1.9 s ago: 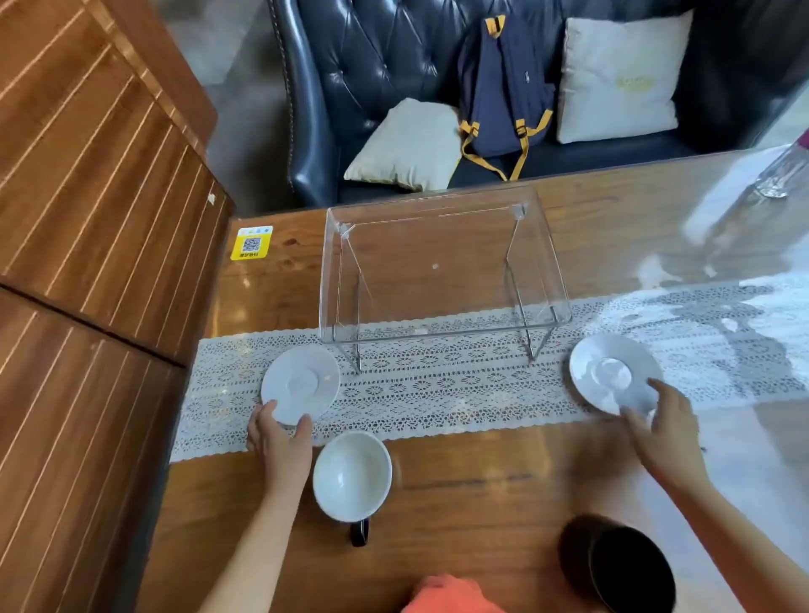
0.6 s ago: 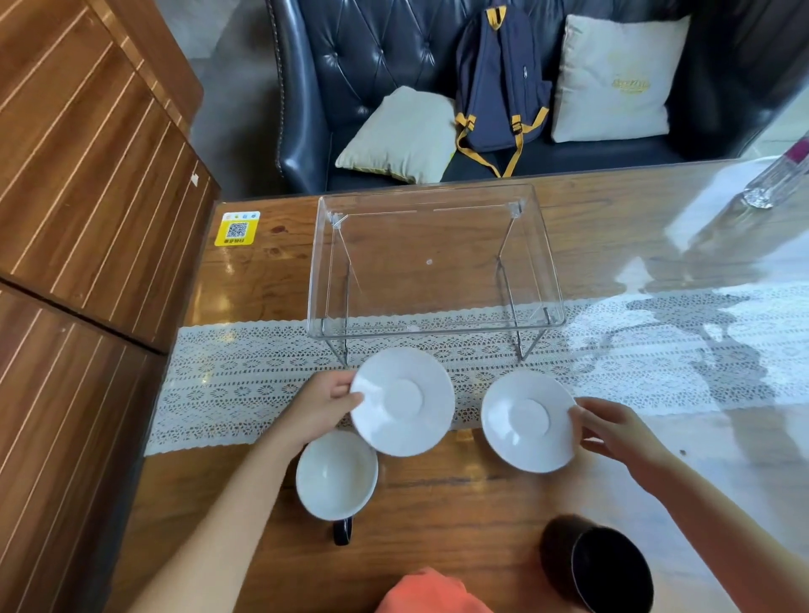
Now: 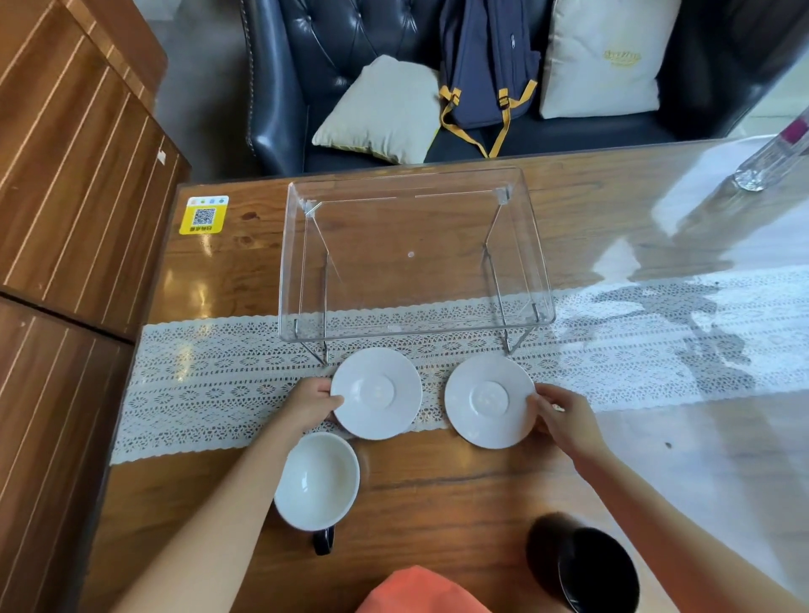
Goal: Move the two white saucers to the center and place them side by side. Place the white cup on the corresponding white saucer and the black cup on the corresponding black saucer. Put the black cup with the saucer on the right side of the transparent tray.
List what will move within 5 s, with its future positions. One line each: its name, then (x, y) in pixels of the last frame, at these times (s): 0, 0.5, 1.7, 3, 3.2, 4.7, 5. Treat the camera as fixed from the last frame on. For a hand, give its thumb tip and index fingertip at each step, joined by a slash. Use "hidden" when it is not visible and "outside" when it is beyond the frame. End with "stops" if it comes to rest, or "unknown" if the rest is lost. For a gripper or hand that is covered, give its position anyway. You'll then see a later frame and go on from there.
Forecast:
white cup with black handle: (316, 482) (316, 482) (322, 483) (368, 401) stops
black mug: (589, 568) (589, 568) (563, 563) (491, 397) (489, 395) (497, 397) (501, 406)
left hand: (337, 401)/(343, 392) (335, 416)/(338, 423) (346, 529)/(356, 433) (392, 432)/(383, 356) (393, 431)/(384, 356) (472, 404)/(447, 393) (477, 411)/(454, 390)
right hand: (531, 398)/(521, 397) (525, 399)/(520, 380) outside/(543, 528) (469, 423)/(474, 371) (467, 424)/(475, 368) (528, 394)/(522, 387) (530, 406)/(522, 403)

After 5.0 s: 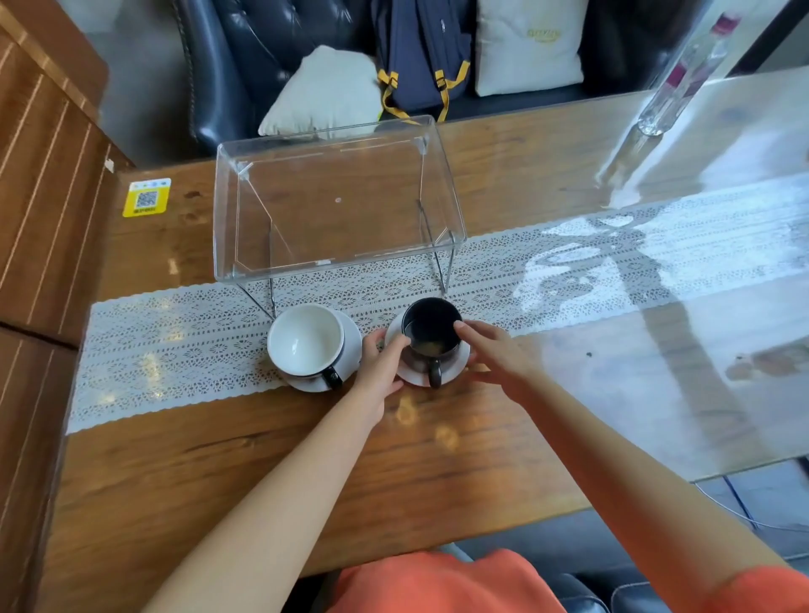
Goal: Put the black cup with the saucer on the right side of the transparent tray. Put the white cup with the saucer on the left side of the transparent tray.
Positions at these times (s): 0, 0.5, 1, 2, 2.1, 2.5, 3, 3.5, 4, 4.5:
white saucer: (321, 353) (321, 353) (321, 353) (321, 353) (321, 353) (321, 353) (321, 353) (321, 353) (321, 353) (290, 355)
white saucer: (427, 348) (429, 294) (395, 202) (406, 200) (405, 198) (402, 191) stops
white cup with black handle: (306, 341) (306, 341) (306, 341) (306, 341) (306, 341) (306, 341) (306, 341) (306, 341) (306, 341) (282, 337)
black mug: (431, 330) (432, 279) (393, 174) (403, 166) (401, 162) (400, 157) (396, 157) stops
left hand: (408, 334)/(391, 325) (400, 295)/(397, 270) (362, 168)/(366, 164) (374, 179)/(378, 174) (373, 174)/(375, 169) (372, 170)/(372, 164) (372, 175)/(370, 165) (373, 182)/(369, 167) (267, 349)/(265, 343) (256, 352)/(238, 328)
right hand: (453, 323)/(452, 328) (464, 271)/(459, 256) (415, 160)/(422, 169) (421, 215)/(435, 175) (420, 211)/(433, 173) (418, 203)/(432, 165) (411, 208)/(424, 174) (410, 204)/(423, 168) (361, 324)/(360, 321) (320, 339)/(315, 311)

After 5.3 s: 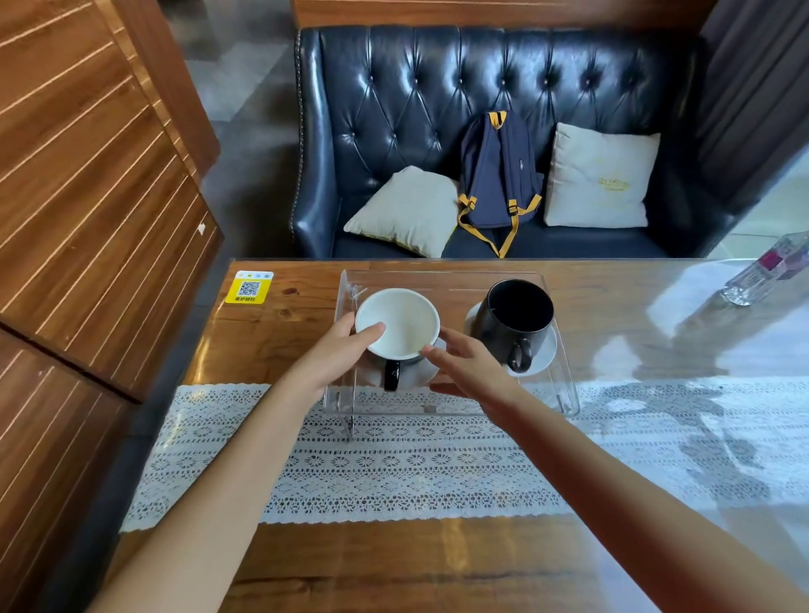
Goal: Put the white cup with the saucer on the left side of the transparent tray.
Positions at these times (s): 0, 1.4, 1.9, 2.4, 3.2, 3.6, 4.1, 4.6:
white saucer: (397, 353) (389, 349) (389, 318) (390, 314) (381, 317) (390, 315) stops
white saucer: (512, 340) (512, 340) (512, 340) (512, 340) (512, 340) (512, 340) (509, 337) (501, 320)
white cup with black handle: (397, 329) (382, 324) (383, 294) stops
black mug: (514, 319) (514, 319) (514, 319) (514, 319) (514, 319) (514, 319) (508, 316) (502, 300)
left hand: (384, 320)/(378, 314) (354, 353)/(345, 346) (357, 327)/(333, 294) (378, 334)/(354, 308) (378, 335)/(352, 307) (365, 314)/(346, 280) (505, 365)/(473, 317) (503, 349)/(460, 299)
right hand: (422, 348)/(423, 326) (399, 417)/(411, 363) (394, 376)/(414, 327) (414, 327)/(423, 281) (384, 334)/(402, 266) (512, 410)/(486, 405) (516, 351)/(538, 293) (504, 334)/(519, 274)

